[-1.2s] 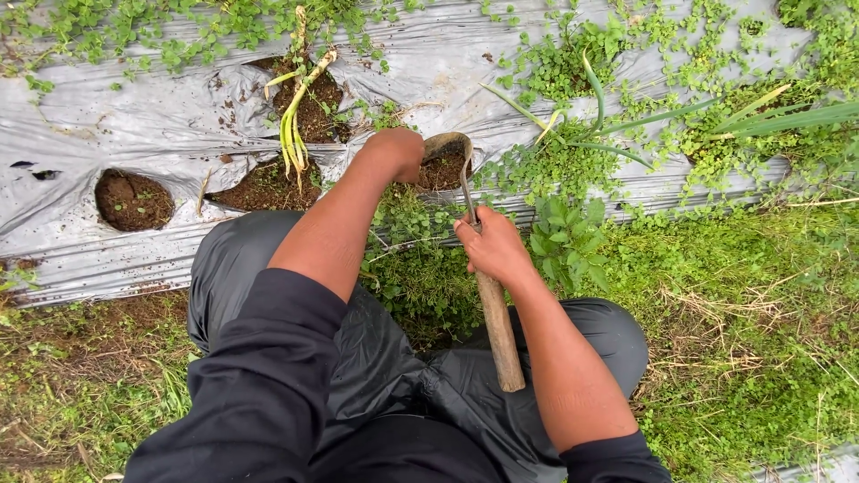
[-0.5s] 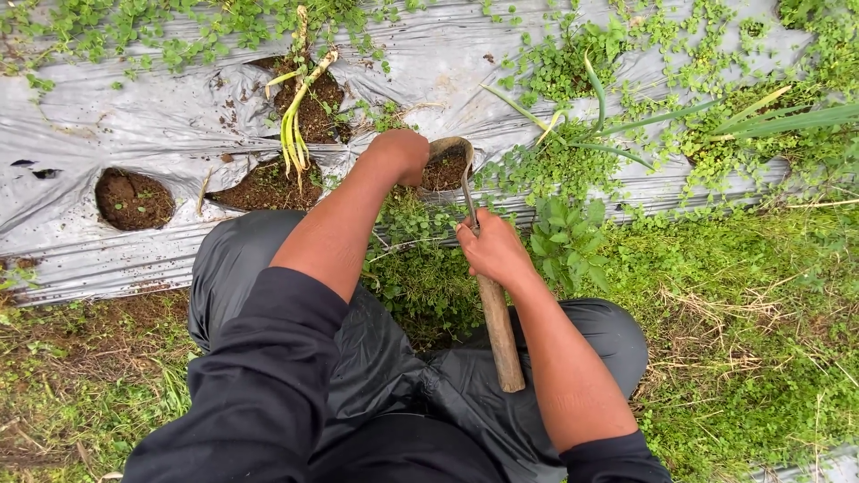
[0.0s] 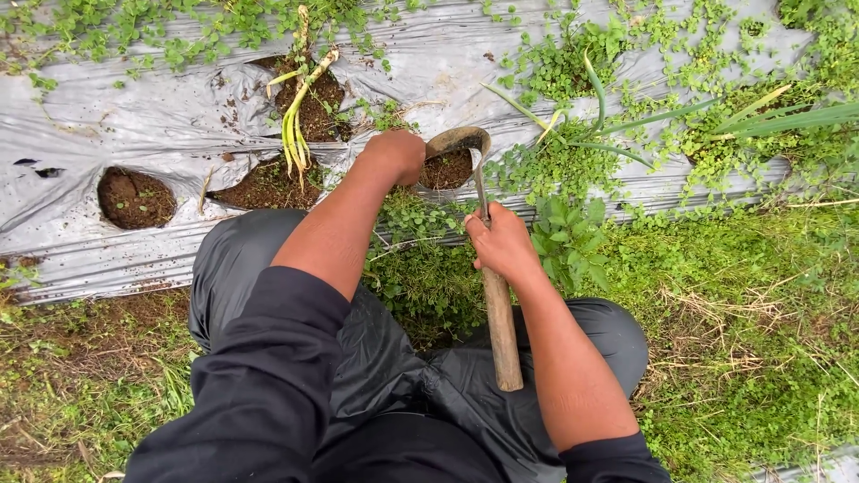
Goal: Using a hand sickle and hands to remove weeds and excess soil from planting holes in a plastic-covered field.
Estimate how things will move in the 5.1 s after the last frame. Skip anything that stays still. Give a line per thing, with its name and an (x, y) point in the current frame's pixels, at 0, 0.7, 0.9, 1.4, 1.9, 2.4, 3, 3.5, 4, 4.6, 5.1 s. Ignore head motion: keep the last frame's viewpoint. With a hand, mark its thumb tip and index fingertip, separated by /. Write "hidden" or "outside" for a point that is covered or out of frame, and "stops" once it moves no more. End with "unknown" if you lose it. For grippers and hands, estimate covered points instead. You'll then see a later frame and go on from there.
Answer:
clump of small-leaved green weeds: (405, 208) (409, 205) (410, 205) (408, 205) (411, 204) (409, 205) (412, 202) (412, 203) (414, 197) (423, 193) (416, 201)
left hand: (407, 176)/(410, 171) (409, 174)/(412, 171) (409, 173)/(412, 171) (401, 167)/(408, 167) (408, 162)/(415, 163) (403, 160)/(411, 163) (411, 157)/(417, 162) (413, 155)/(418, 160) (412, 146)/(419, 148) (444, 156)/(449, 146) (442, 173)/(443, 158)
right hand: (472, 221)/(472, 224) (462, 220)/(463, 231) (460, 217)/(460, 228) (461, 222)/(458, 231) (472, 215)/(471, 226) (461, 223)/(457, 231) (470, 218)/(467, 227) (456, 224)/(454, 232) (479, 215)/(479, 227) (460, 210)/(455, 222) (480, 215)/(478, 228)

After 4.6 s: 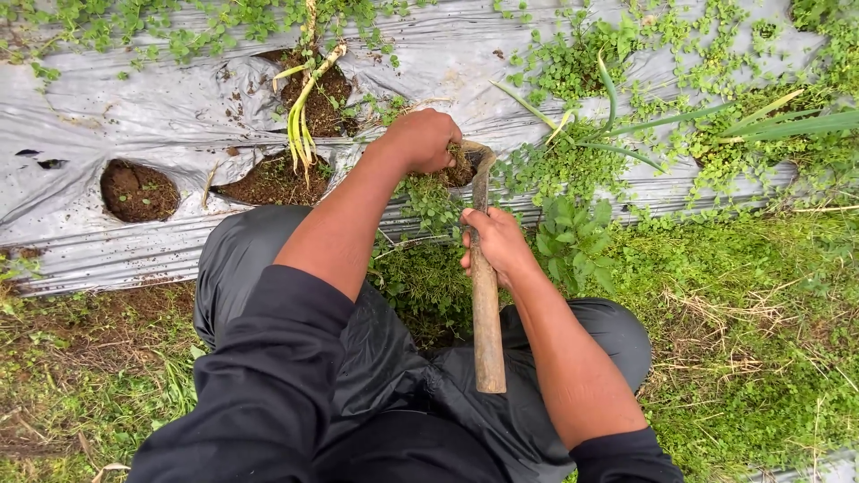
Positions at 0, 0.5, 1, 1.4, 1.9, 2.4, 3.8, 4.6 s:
hand sickle with wooden handle: (481, 251) (503, 251) (510, 239) (514, 236) (510, 233) (513, 228) (500, 246) (511, 243)
clump of small-leaved green weeds: (431, 195) (423, 201) (435, 284) (432, 269) (432, 269) (432, 269) hidden hidden
left hand: (451, 156)/(457, 146) (448, 174)/(449, 158) (472, 289)/(465, 272) (451, 174)/(443, 169) (451, 163)/(452, 163) (447, 183)/(449, 185) (438, 297)/(431, 294) (469, 299)/(477, 273)
right hand: (466, 211)/(462, 224) (487, 217)/(484, 230) (499, 203)/(493, 213) (506, 205)/(500, 212) (502, 204)/(499, 211) (503, 199)/(500, 204) (489, 216)/(487, 219) (502, 214)/(497, 216)

